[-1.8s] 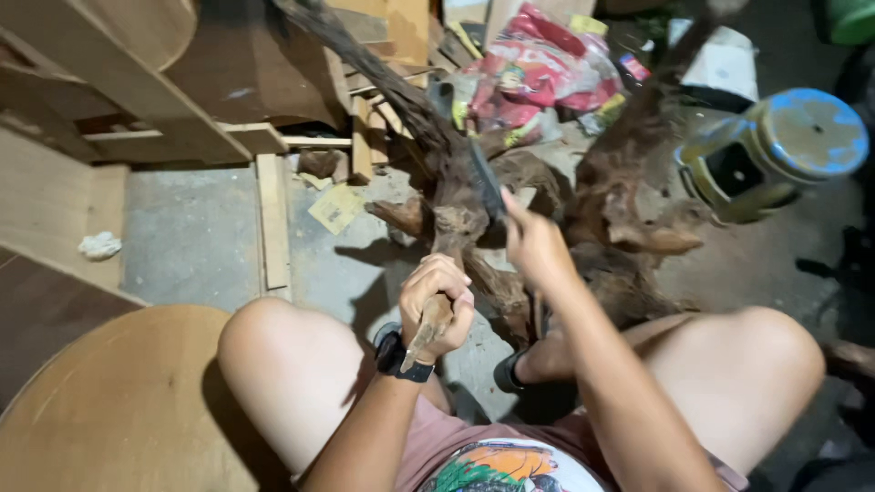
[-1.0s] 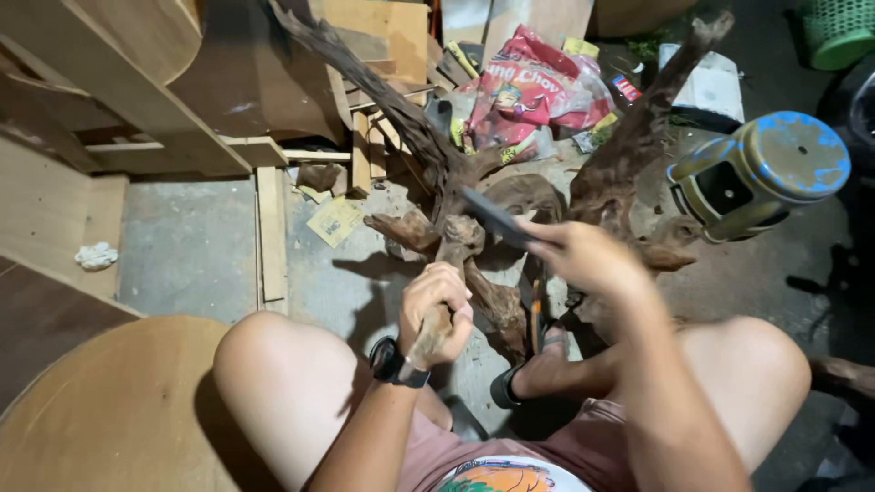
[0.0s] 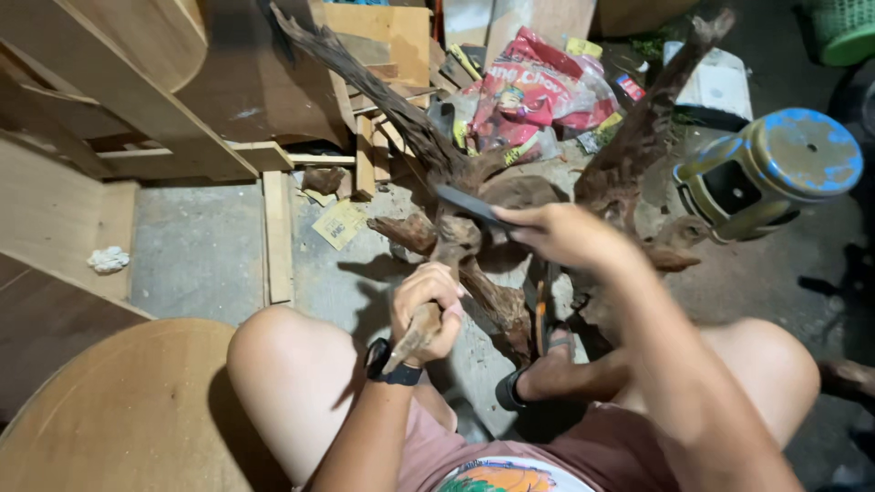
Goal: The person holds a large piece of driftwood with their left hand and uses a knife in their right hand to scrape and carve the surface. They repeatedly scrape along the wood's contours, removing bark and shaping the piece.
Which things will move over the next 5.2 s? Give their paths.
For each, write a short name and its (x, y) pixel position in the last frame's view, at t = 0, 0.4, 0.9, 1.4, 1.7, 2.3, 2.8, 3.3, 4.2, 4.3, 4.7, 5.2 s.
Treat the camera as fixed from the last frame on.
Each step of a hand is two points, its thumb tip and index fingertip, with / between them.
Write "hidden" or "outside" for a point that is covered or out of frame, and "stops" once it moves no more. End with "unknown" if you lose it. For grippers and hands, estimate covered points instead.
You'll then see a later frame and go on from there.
curved driftwood branch with pointed tip: (459, 234) (457, 235) (454, 233) (457, 233) (457, 231) (452, 230) (470, 236) (500, 239) (454, 228) (449, 223) (436, 210) (436, 209)
dark-handled wire brush: (476, 209) (477, 209) (508, 217) (468, 198) (478, 201) (483, 208) (494, 212) (490, 176) (583, 175) (585, 178) (582, 186) (579, 191)
left hand: (462, 303)/(452, 314) (459, 301)/(450, 313) (453, 296)/(443, 311) (460, 296)/(451, 309) (461, 294)/(449, 309) (448, 287)/(436, 304) (472, 306)/(461, 317) (502, 328)/(487, 337) (363, 275)/(362, 256) (360, 271)/(357, 252) (351, 264)/(342, 247) (352, 263)/(343, 246)
right hand: (515, 237)/(495, 216) (516, 231)/(497, 214) (554, 230)/(531, 216) (505, 231)/(482, 210) (514, 227)/(494, 209) (524, 229)/(496, 215) (533, 228)/(509, 216) (526, 212)/(500, 194) (604, 217)/(599, 179) (607, 219)/(602, 180) (609, 229)/(600, 189) (607, 232)/(596, 193)

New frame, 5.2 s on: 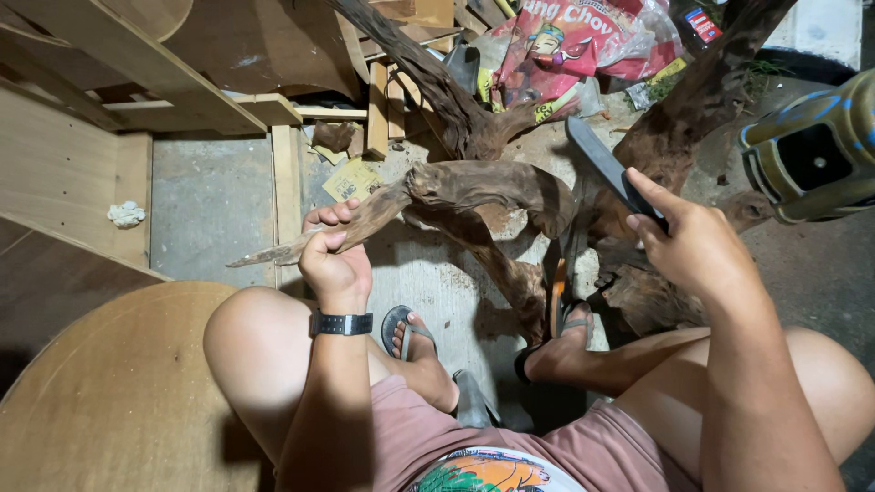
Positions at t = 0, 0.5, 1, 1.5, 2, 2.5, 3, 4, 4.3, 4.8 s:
curved driftwood branch with pointed tip: (437, 184) (442, 184) (471, 187) (478, 190) (461, 195) (468, 199) (451, 197) (465, 208) (481, 219) (481, 197)
dark-handled wire brush: (610, 169) (612, 172) (540, 174) (515, 230) (509, 202) (511, 205) (493, 182) (495, 151) (523, 207) (525, 147)
left hand: (340, 243)/(331, 224) (346, 243)/(335, 224) (387, 228)/(384, 233) (377, 236)/(396, 257) (389, 255)/(397, 273) (406, 263)/(409, 279) (394, 253)/(396, 267) (417, 263)/(415, 283) (425, 272)/(425, 292) (416, 224)/(429, 239)
right hand: (639, 223)/(631, 172) (642, 224)/(632, 174) (570, 235)/(563, 172) (519, 289)/(527, 238) (534, 260)/(522, 215) (523, 279)/(518, 214) (509, 245)/(501, 194) (509, 207)/(507, 162) (529, 275)/(531, 219) (538, 203)/(538, 154)

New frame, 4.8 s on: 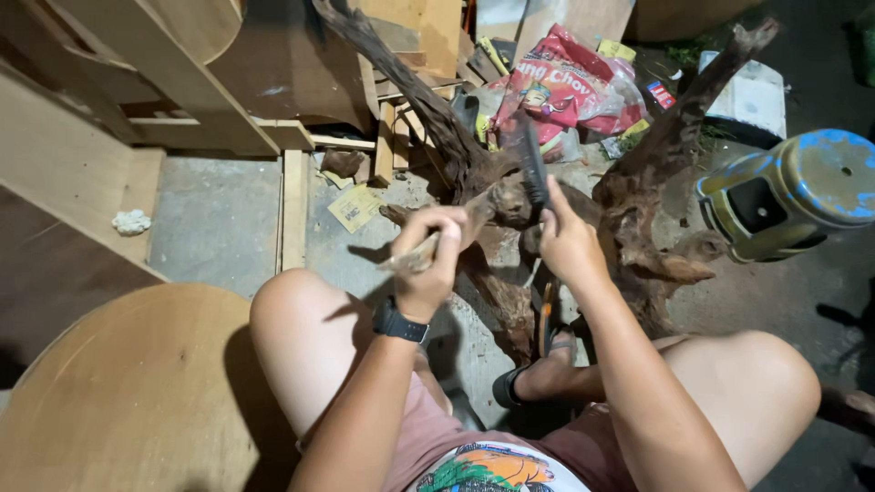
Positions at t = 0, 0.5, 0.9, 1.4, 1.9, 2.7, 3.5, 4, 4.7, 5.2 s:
curved driftwood branch with pointed tip: (506, 201) (499, 216) (502, 228) (486, 226) (488, 225) (471, 205) (441, 198) (442, 197) (438, 210) (417, 201)
dark-handled wire brush: (535, 169) (569, 157) (525, 158) (500, 159) (533, 168) (539, 243) (485, 200) (468, 184) (567, 231) (532, 238)
left hand: (450, 222)/(460, 235) (377, 224)/(402, 255) (422, 219)/(428, 216) (465, 225)/(471, 198) (442, 219)/(441, 214) (415, 201)/(421, 204) (396, 195)/(397, 210) (397, 199)/(397, 212) (390, 228)/(384, 224) (370, 218)/(360, 217)
right hand: (545, 215)/(545, 176) (553, 215)/(571, 182) (515, 233)/(534, 201) (491, 229)/(511, 203) (554, 219)/(547, 204) (550, 282)/(546, 251) (524, 257)/(504, 215) (511, 253)/(488, 206) (573, 271)/(577, 259) (560, 279)/(547, 252)

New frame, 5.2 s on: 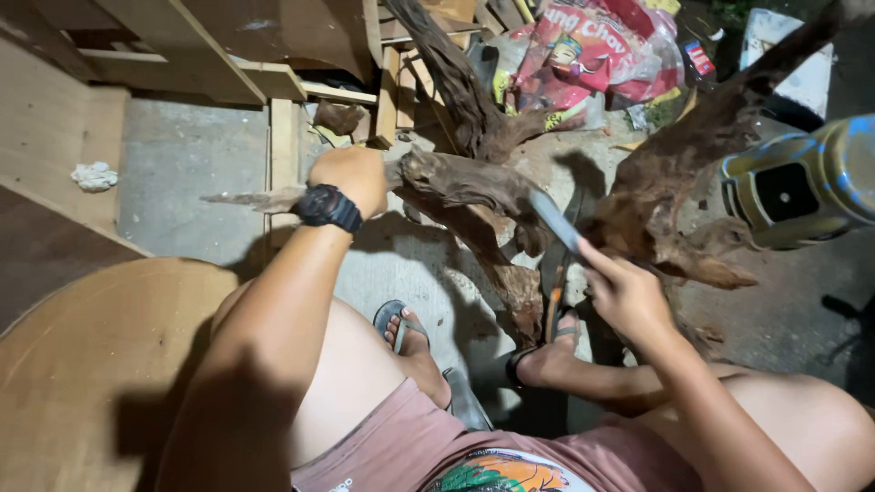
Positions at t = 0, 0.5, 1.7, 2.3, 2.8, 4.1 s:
curved driftwood branch with pointed tip: (429, 174) (422, 181) (441, 183) (452, 185) (458, 195) (468, 219)
dark-handled wire brush: (559, 225) (543, 219) (484, 195) (482, 163) (493, 178) (555, 248)
left hand: (374, 191)/(363, 189) (369, 198)/(364, 196) (393, 195)/(387, 196) (403, 177)/(407, 191) (411, 194)/(415, 208) (420, 198)/(426, 210)
right hand: (586, 273)/(576, 243) (566, 255)/(556, 232) (512, 232)/(506, 211) (500, 208)/(501, 171) (514, 222)/(511, 185) (562, 295)/(564, 252)

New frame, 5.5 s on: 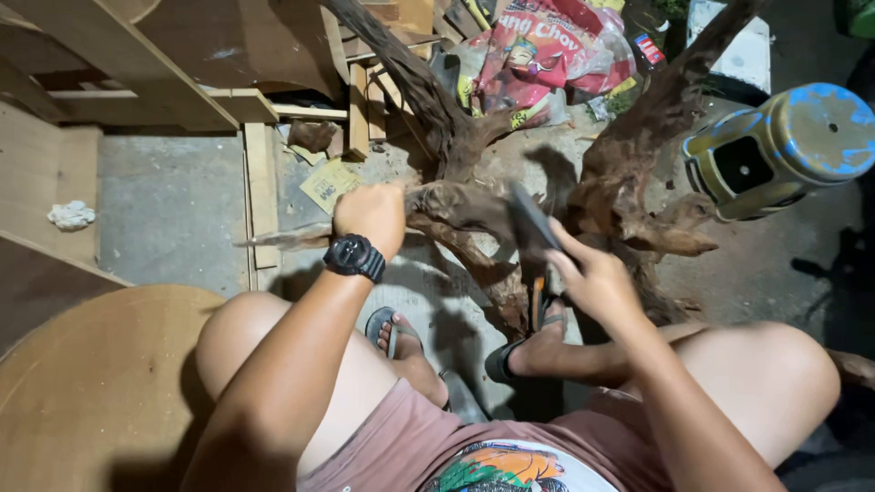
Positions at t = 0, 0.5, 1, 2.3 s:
curved driftwood branch with pointed tip: (437, 202) (438, 207) (434, 193) (407, 181)
dark-handled wire brush: (539, 225) (541, 221) (489, 195) (501, 196)
left hand: (383, 199)/(392, 213) (387, 202)/(396, 218) (383, 199)/(386, 211) (343, 188)/(346, 197)
right hand: (550, 257)/(551, 223) (549, 250)/(550, 219) (510, 236)/(504, 198) (521, 226)/(515, 197)

